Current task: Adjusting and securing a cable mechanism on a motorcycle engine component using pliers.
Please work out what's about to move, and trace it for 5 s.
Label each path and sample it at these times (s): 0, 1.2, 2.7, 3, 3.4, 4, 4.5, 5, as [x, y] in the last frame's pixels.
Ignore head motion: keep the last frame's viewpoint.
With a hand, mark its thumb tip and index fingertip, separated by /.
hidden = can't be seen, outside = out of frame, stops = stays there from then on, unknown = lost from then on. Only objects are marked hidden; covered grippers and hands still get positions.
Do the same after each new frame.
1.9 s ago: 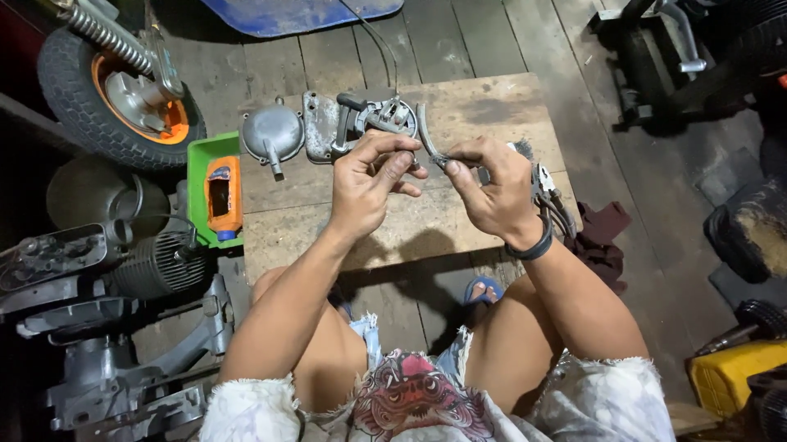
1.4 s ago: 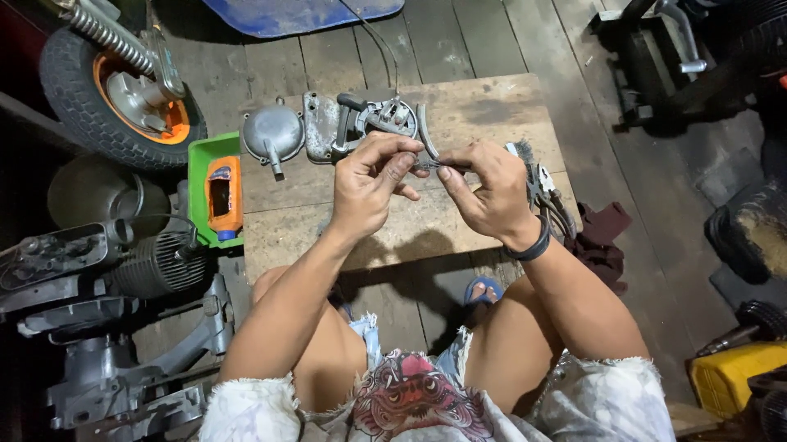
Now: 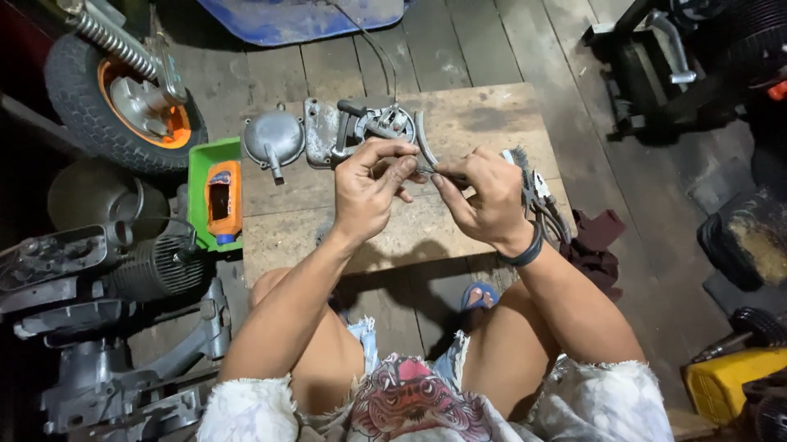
small thin wire brush: [435, 172] [447, 170] [436, 177] [435, 175] [450, 158] [441, 169] stops
right hand: [439, 173]/[436, 168] [452, 169]/[446, 159] [439, 176]/[435, 169] [437, 177]/[437, 169] [457, 159]/[452, 150] [445, 171]/[440, 165] stops

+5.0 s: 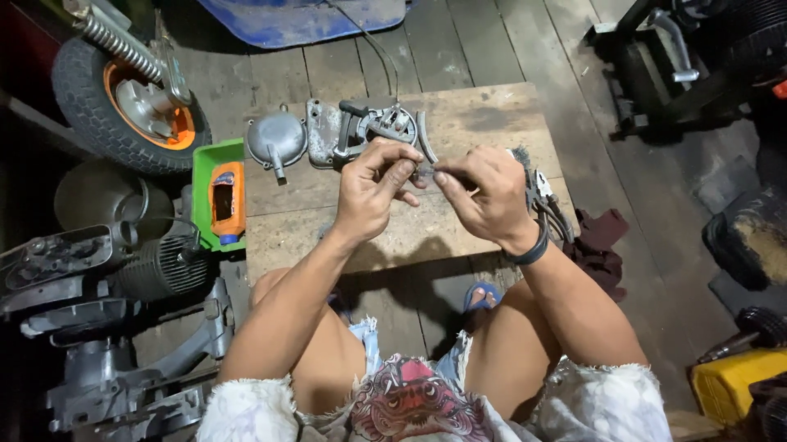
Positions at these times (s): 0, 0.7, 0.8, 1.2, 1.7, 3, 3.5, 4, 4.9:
right hand: [440, 172]/[436, 168] [452, 162]/[445, 156] [443, 173]/[436, 166] [446, 162]/[439, 156] [450, 160]/[445, 152] [445, 166]/[437, 170] [448, 168]/[441, 164] [445, 167]/[441, 163] [449, 178]/[440, 175]

